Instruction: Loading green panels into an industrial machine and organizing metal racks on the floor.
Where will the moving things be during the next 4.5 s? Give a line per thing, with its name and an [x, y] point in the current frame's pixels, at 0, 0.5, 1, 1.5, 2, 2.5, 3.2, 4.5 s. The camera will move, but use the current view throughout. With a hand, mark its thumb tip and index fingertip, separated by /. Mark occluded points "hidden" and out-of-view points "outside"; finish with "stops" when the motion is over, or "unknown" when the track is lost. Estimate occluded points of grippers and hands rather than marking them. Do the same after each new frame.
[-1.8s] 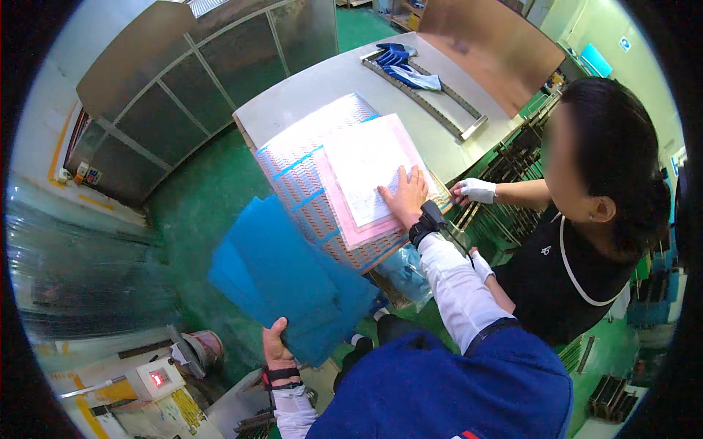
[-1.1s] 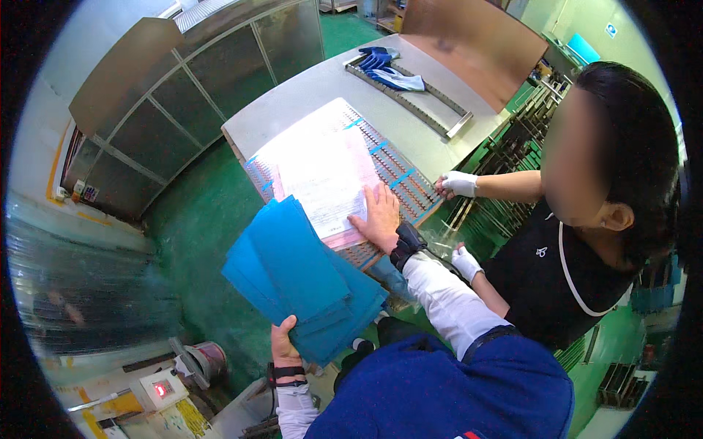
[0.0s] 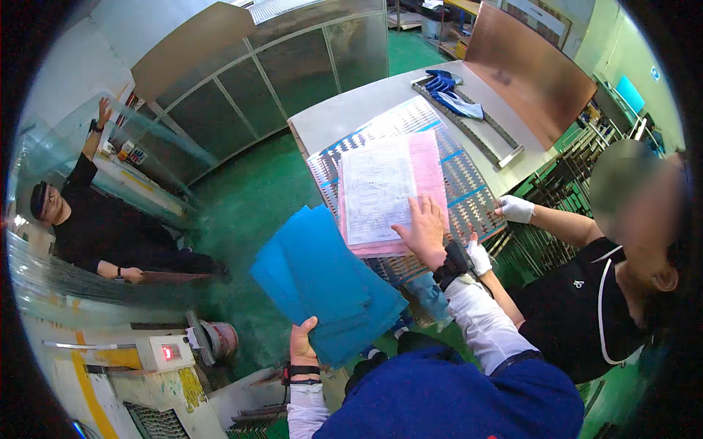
stack of blue sheets: [324, 283] [318, 290] [320, 297] [328, 302] [322, 311] [296, 341] [290, 359] [293, 365]
bundle of white and pink paperwork: [378, 195] [379, 199] [368, 208] [368, 213] [376, 222] stops
pink paper sheet: [426, 176] [448, 170] [448, 170] [448, 170] [448, 170] [448, 170] [448, 170] [395, 164]
left hand: [315, 321]/[311, 302] [308, 329]/[307, 310] [310, 334]/[308, 315] [318, 338]/[315, 317] [314, 351]/[311, 332] [289, 376]/[297, 360] [283, 385]/[316, 389] [292, 401]/[316, 391]
right hand: [398, 225]/[415, 198] [408, 223]/[428, 196] [390, 243]/[403, 216] [389, 252]/[400, 228] [395, 267]/[403, 252] [408, 266]/[414, 255] [496, 171]/[503, 168] [439, 162]/[447, 154]

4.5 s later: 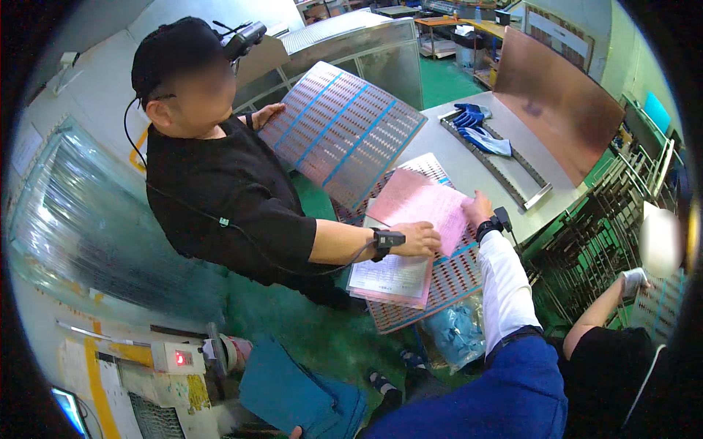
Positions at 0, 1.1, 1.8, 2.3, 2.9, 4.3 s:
stack of blue sheets: [297, 395] [301, 422] outside [275, 423] [346, 377] [392, 278]
pink paper sheet: [421, 205] [382, 276] [277, 372] stops
left hand: [288, 428]/[315, 423] outside outside outside [331, 408]/[333, 391] [374, 307]/[362, 297]
right hand: [467, 203]/[476, 195] [417, 309]/[434, 319] outside/[270, 438] [290, 431]/[289, 411] [371, 378]/[373, 362] [420, 252]/[435, 245]

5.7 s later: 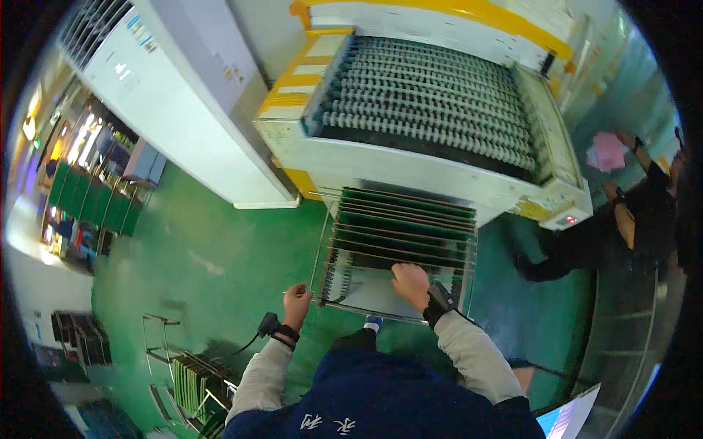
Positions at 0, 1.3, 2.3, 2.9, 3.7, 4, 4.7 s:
green panel: [395, 259] [438, 93] [432, 58] stops
green panel: hidden hidden hidden [395, 250] [377, 262] [386, 252] [444, 141]
left hand: [311, 293]/[305, 286] [337, 302]/[324, 288] [330, 310]/[315, 295] [322, 301]/[319, 292] [336, 288]/[336, 282] [338, 285]/[336, 284] [322, 294]/[321, 292]
right hand: [395, 279]/[398, 274] [453, 124]/[452, 121] [427, 98]/[435, 95] [397, 270]/[396, 257] [407, 257]/[411, 255] [432, 231]/[436, 227] [488, 172]/[487, 164]

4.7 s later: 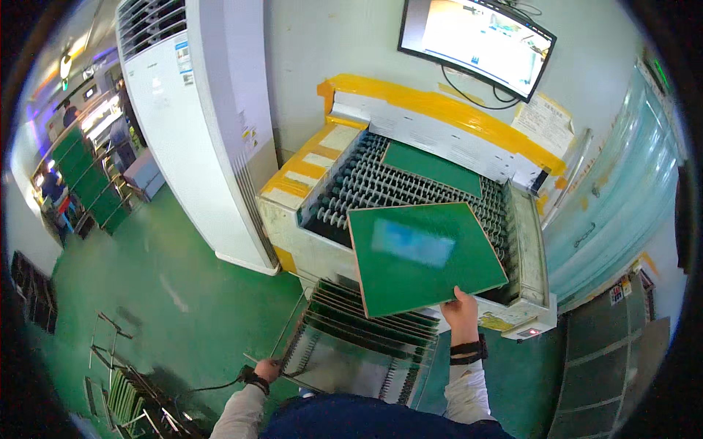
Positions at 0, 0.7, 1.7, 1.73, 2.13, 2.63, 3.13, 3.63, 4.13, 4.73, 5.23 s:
green panel: [423, 256] [425, 217] [411, 206] stops
green panel: hidden hidden [350, 332] [350, 332] [332, 343] [346, 343] [342, 339] [347, 333] [357, 328] [345, 343] [376, 321]
left hand: [280, 365]/[278, 363] [277, 370]/[273, 365] [278, 369]/[277, 363] [278, 369]/[278, 363] [287, 366]/[287, 361] [300, 358]/[299, 359] [303, 352]/[301, 354] [308, 354]/[306, 356] [299, 348]/[301, 353] [298, 362]/[299, 362] [282, 370]/[282, 368]
right hand: [458, 288]/[459, 281] [424, 263]/[421, 264] [394, 281]/[399, 266] [387, 292]/[390, 280] [360, 353]/[360, 340] [368, 341]/[371, 334] [361, 338]/[372, 330] [377, 334]/[385, 323] [385, 327]/[394, 318] [369, 344]/[371, 335] [423, 333]/[423, 323]

